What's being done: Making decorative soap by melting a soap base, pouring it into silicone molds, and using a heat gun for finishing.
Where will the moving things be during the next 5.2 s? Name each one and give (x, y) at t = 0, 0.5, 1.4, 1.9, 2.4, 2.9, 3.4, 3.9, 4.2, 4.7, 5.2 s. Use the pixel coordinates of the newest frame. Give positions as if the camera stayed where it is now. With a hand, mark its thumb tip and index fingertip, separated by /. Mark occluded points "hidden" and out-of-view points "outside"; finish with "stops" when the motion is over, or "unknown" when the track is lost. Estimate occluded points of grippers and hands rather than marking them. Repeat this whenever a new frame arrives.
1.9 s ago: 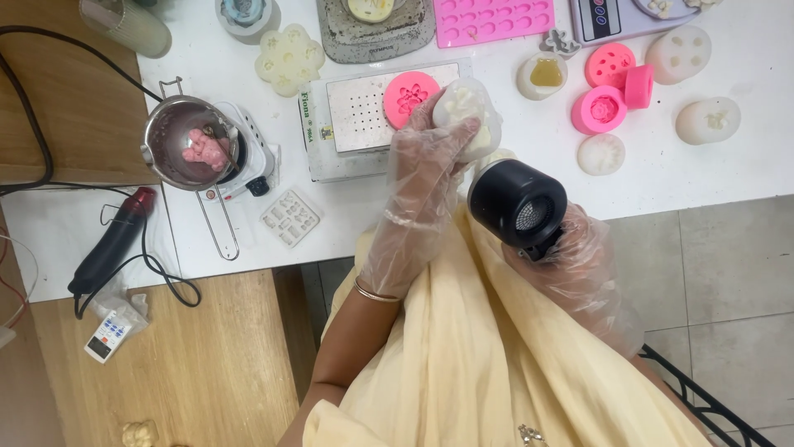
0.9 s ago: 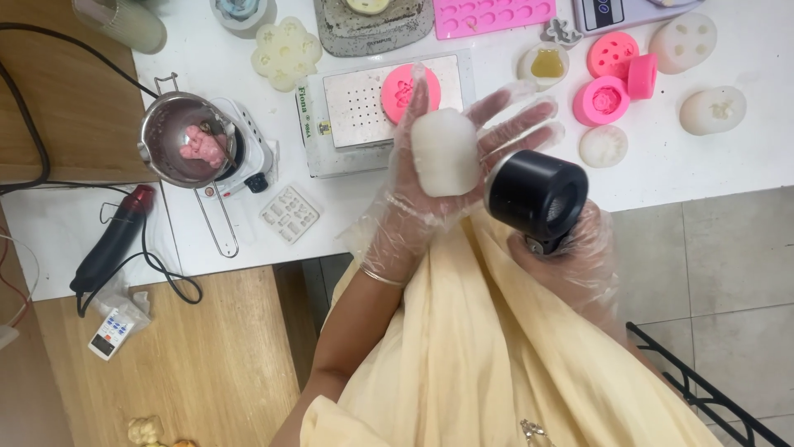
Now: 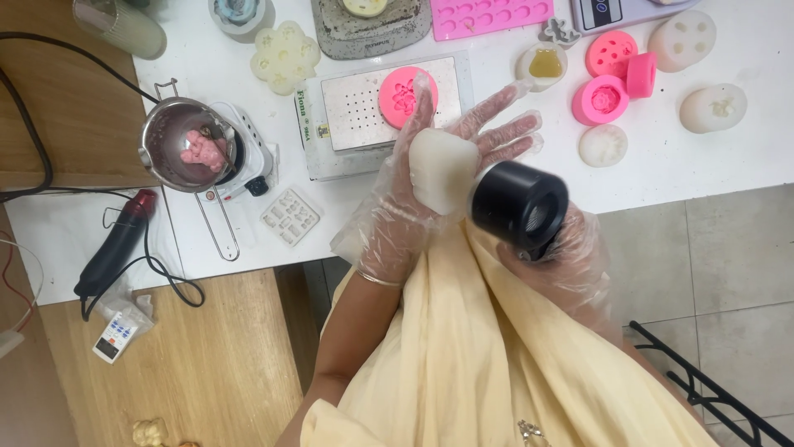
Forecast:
black handheld blower fan: (520, 209) (518, 213) (510, 217) (492, 223) (437, 239) (413, 213) (385, 240) (380, 236) (406, 223) (441, 237) (458, 206)
white silicone mold with cream soap: (443, 170) (443, 172) (445, 184) (437, 195) (382, 211) (346, 217) (319, 222) (324, 225) (346, 219) (379, 219) (404, 200)
left hand: (415, 84)/(515, 91) (421, 87)/(516, 97) (436, 103)/(524, 123) (428, 115)/(516, 131) (359, 139)/(436, 140) (316, 156)/(381, 154) (298, 158)/(364, 160) (302, 159)/(371, 157) (327, 155)/(401, 156) (370, 155)/(446, 163) (386, 133)/(459, 141)
right hand: (501, 242)/(510, 205) (501, 242)/(511, 201) (495, 244)/(500, 204) (486, 253)/(484, 222) (438, 265)/(432, 231) (407, 258)/(408, 234) (386, 278)/(379, 253) (387, 272)/(381, 255) (410, 265)/(403, 243) (438, 278)/(431, 252) (456, 252)/(457, 227)

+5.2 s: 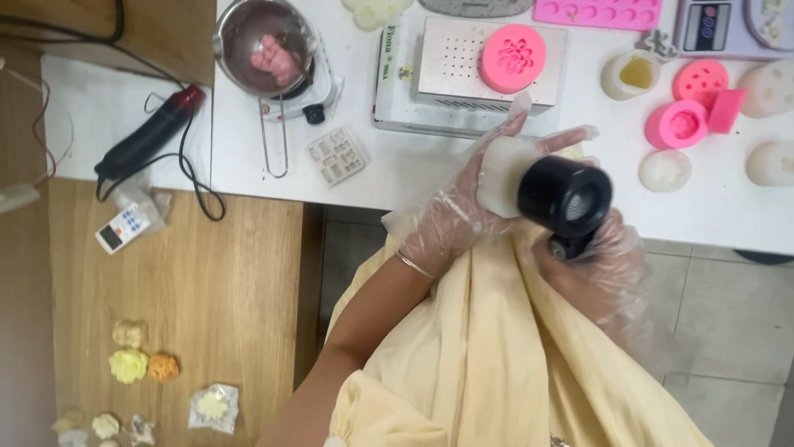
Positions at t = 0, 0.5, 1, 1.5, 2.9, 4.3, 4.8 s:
black handheld blower fan: (564, 200) (620, 178) (606, 213) (631, 205) (684, 233) (690, 172) (715, 172)
white silicone mold with cream soap: (506, 176) (554, 168) (578, 167) (613, 148) (630, 199) hidden (666, 163)
left hand: (517, 102)/(594, 136) (558, 127)/(613, 128) (567, 101)/(639, 124) (563, 103)/(600, 111) (600, 159)/(612, 169) (591, 147)/(600, 128) (650, 146)/(611, 125)
right hand: (543, 244)/(555, 220) (593, 224)/(598, 189) (596, 247)/(608, 220) (606, 246)/(629, 224) (664, 260)/(679, 245) (684, 205)/(692, 193) (699, 204)/(710, 195)

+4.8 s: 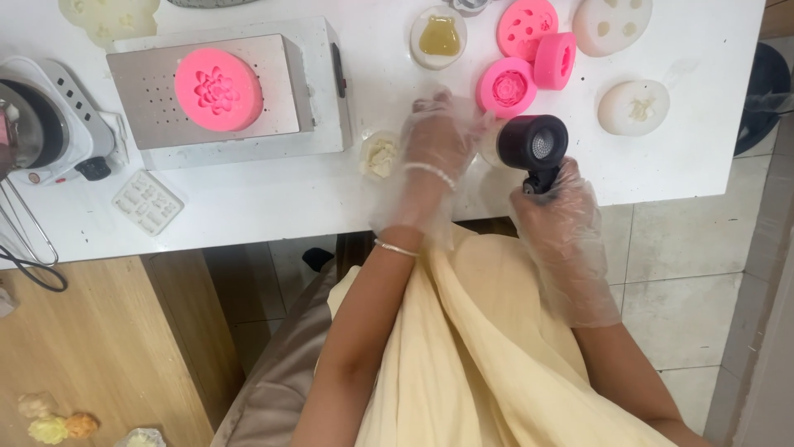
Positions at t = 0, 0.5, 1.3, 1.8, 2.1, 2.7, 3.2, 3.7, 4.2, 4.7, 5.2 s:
black handheld blower fan: (533, 147) (531, 148) (536, 145) (538, 148) (527, 151) (523, 150) (523, 144) (469, 166) (451, 163) (449, 150) (418, 110)
white silicone mold with cream soap: (489, 140) (473, 123) (463, 123) stops
round translucent mold with amber soap: (438, 37) (438, 37) (438, 37) (446, 35) (422, 49) (444, 43) (442, 54) stops
left hand: (484, 112)/(443, 91) (475, 119)/(460, 99) (473, 72)/outside (454, 53)/outside (432, 71)/(403, 9) (447, 64)/outside (445, 140)/(396, 81) (498, 214)/(483, 194) (467, 195)/(464, 170) (473, 186)/(455, 167) (448, 158)/(427, 129)
right hand: (521, 191)/(533, 175) (520, 190)/(535, 176) (525, 186)/(539, 172) (528, 188)/(543, 175) (522, 192)/(532, 174) (517, 191)/(528, 173) (514, 184)/(530, 164) (457, 218)/(480, 191) (544, 175)/(550, 152) (541, 148)/(548, 126) (548, 120)/(552, 99)

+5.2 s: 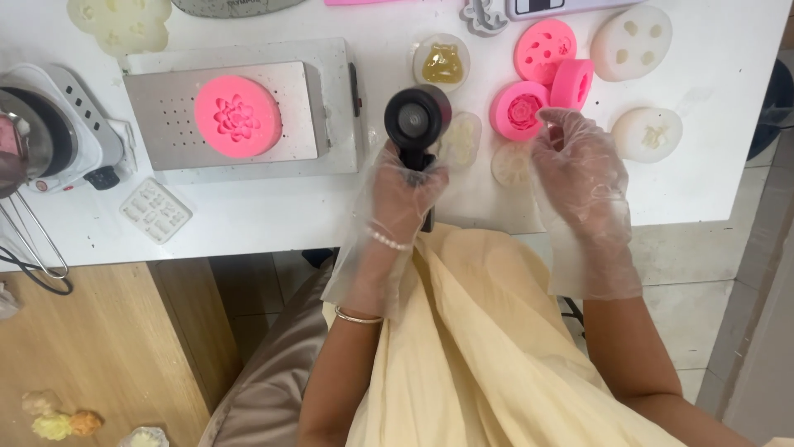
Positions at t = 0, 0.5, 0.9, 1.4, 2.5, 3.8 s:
black handheld blower fan: (417, 122) (401, 127) (371, 189) (358, 211) (387, 47) (385, 58)
left hand: (445, 168)/(425, 139) (433, 174)/(412, 147) (405, 231)/(387, 200) (383, 257)/(364, 224) (421, 126)/(395, 86) (422, 140)/(387, 116)
right hand: (542, 135)/(546, 113) (545, 126)/(551, 104) (552, 126)/(557, 102) (519, 177)/(522, 155) (527, 148)/(525, 126) (470, 11)/outside

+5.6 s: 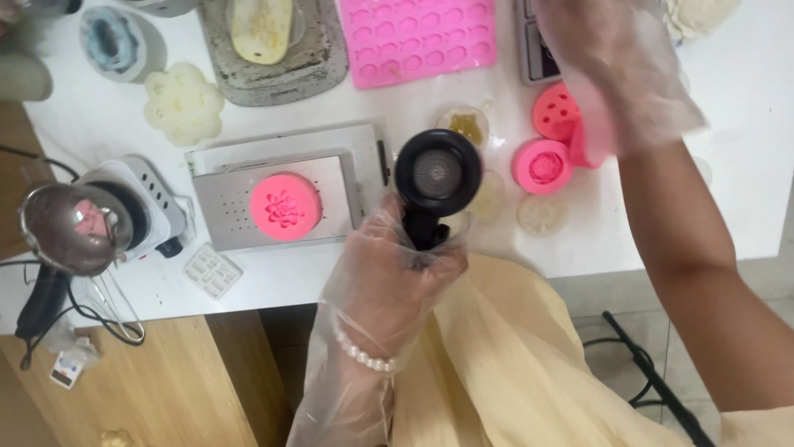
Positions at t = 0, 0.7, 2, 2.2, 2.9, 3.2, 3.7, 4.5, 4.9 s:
black handheld blower fan: (437, 178) (448, 181) (460, 174) (452, 173) (452, 178) stops
yellow-handled craft knife: hidden (514, 109) (502, 117) (507, 113) (524, 96) (503, 113) (499, 115) (508, 106) (505, 105)
left hand: (462, 242)/(441, 194) (478, 233)/(457, 193) (496, 229)/(473, 190) (493, 228)/(467, 198) (485, 230)/(460, 195) (482, 230)/(460, 200) (478, 232)/(457, 201) stops
right hand: (552, 10)/(562, 8) (556, 124)/(552, 114) (528, 120)/(526, 117) (536, 112)/(529, 109) (553, 103)/(553, 97) (530, 120)/(526, 113) (529, 125)/(526, 120) (545, 113)/(540, 103) (548, 97)/(538, 92)

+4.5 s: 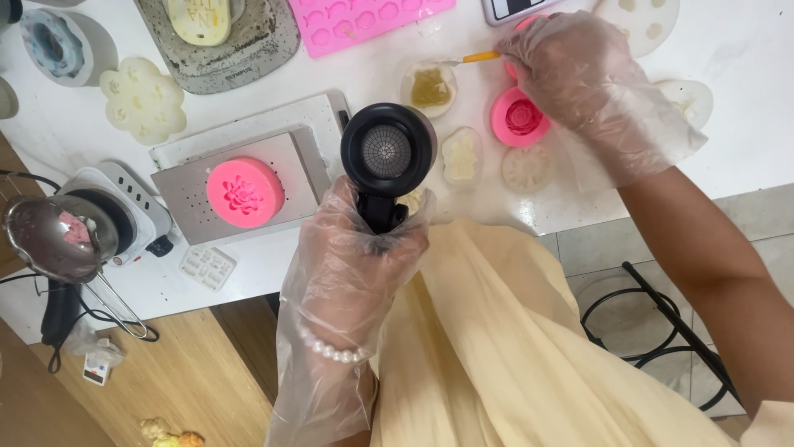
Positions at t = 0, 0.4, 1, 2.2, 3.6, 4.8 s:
black handheld blower fan: (388, 154) (390, 156) (397, 155) (401, 153) (432, 174) (459, 156)
yellow-handled craft knife: (475, 57) (477, 56) (486, 68) (481, 95) (469, 134) (462, 137)
left hand: (423, 213)/(402, 179) (427, 215)/(406, 176) (428, 218)/(405, 193) (436, 214)/(412, 180) (455, 244)/(440, 199) (478, 233)/(457, 190)
right hand: (517, 58)/(510, 47) (522, 39)/(511, 35) (522, 67)/(526, 54) (518, 101)/(512, 87) (479, 170)/(479, 154) (465, 166)/(466, 160)

